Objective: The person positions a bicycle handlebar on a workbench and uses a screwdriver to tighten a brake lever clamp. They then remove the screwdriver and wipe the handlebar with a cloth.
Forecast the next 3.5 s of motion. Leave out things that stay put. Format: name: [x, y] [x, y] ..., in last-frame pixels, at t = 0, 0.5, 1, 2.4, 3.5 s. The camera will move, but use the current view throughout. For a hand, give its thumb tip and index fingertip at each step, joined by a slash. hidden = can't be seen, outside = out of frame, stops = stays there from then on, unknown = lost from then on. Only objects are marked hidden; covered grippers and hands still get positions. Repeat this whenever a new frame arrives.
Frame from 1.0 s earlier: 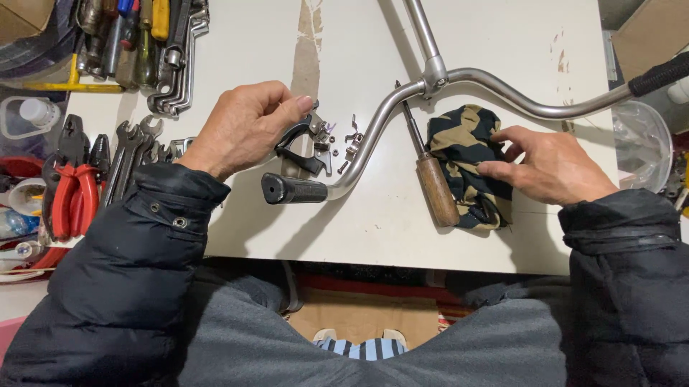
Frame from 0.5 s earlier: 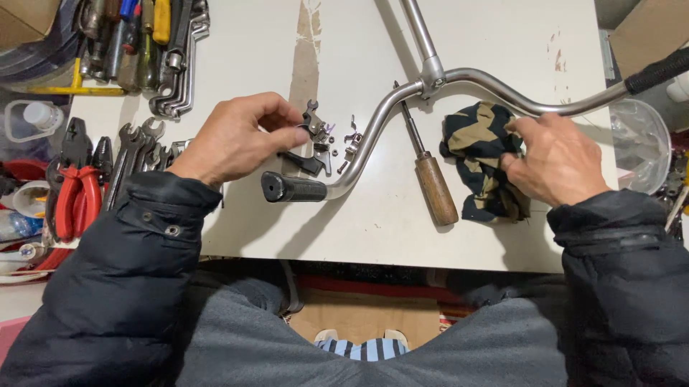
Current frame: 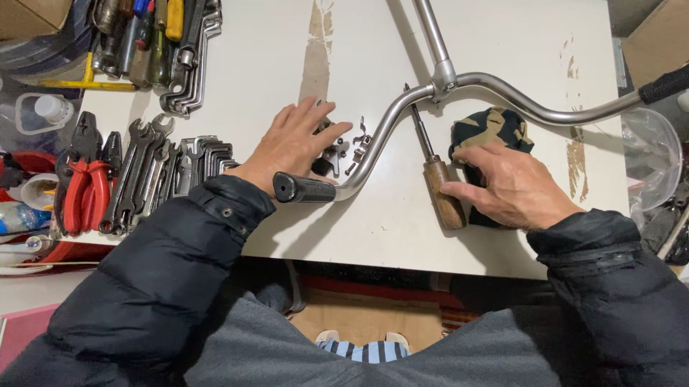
black brake lever: [321, 159] [321, 159] hidden [336, 140] [339, 139]
left hand: [337, 187]/[348, 125] [336, 166]/[368, 138] [372, 139]/[370, 134] [345, 154]/[349, 150] [351, 150]/[351, 144]
right hand: [448, 188]/[456, 153] [453, 186]/[456, 155] [450, 187]/[455, 159] [450, 185]/[454, 159] [432, 196]/[445, 139]

